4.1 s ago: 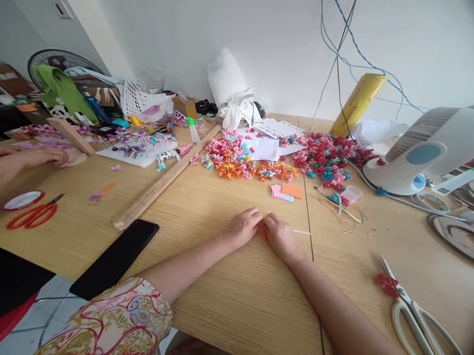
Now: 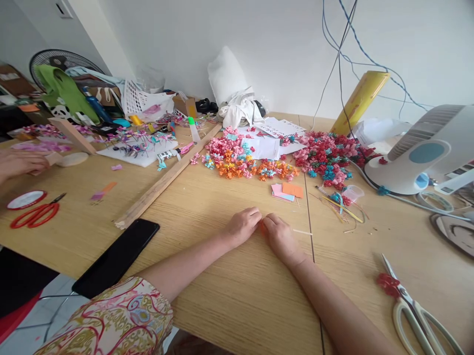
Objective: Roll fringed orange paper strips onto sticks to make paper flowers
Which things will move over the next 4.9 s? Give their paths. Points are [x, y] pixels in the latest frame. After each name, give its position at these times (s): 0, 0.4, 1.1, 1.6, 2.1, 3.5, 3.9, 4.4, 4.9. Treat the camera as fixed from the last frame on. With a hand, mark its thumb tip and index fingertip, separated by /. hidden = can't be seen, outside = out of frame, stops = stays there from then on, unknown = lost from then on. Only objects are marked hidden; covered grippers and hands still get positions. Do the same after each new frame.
thin pale stick: [295, 231] [297, 230] [283, 221] [293, 221] [288, 223] [283, 226] stops
left hand: [257, 220]/[257, 224] [259, 219]/[258, 223] [261, 219]/[264, 218] [259, 221]/[264, 211] [255, 219]/[261, 214] [256, 219]/[259, 218] [258, 218]/[261, 216] [260, 217]/[258, 218] [269, 242]/[262, 240]
right hand: [264, 225]/[263, 230] [265, 225]/[263, 227] [274, 219]/[273, 222] [299, 221]/[295, 224] [292, 223]/[287, 226] [285, 224]/[282, 228] [284, 225]/[282, 228] [283, 225]/[280, 228] [275, 226]/[275, 229]

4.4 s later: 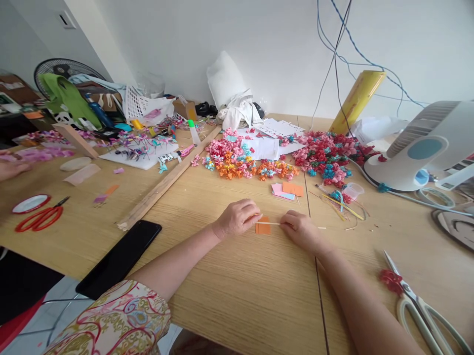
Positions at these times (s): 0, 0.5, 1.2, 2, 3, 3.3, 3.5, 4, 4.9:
thin pale stick: [283, 225] [281, 225] [280, 225] [279, 226] [278, 223] [277, 224] [278, 225] [280, 226] [298, 228]
left hand: [260, 215]/[258, 217] [270, 240]/[263, 239] [261, 238]/[258, 234] [256, 231]/[254, 231] [257, 229]/[254, 228] [255, 226]/[254, 228] [256, 227]/[255, 229] [260, 225]/[257, 221] [260, 223]/[262, 222]
right hand: [283, 223]/[281, 226] [276, 225]/[276, 228] [277, 224]/[276, 227] [276, 223]/[275, 227] [274, 223]/[272, 226] [273, 223]/[272, 226] [273, 224]/[271, 226] [272, 224]/[270, 226] [262, 225]/[261, 225]

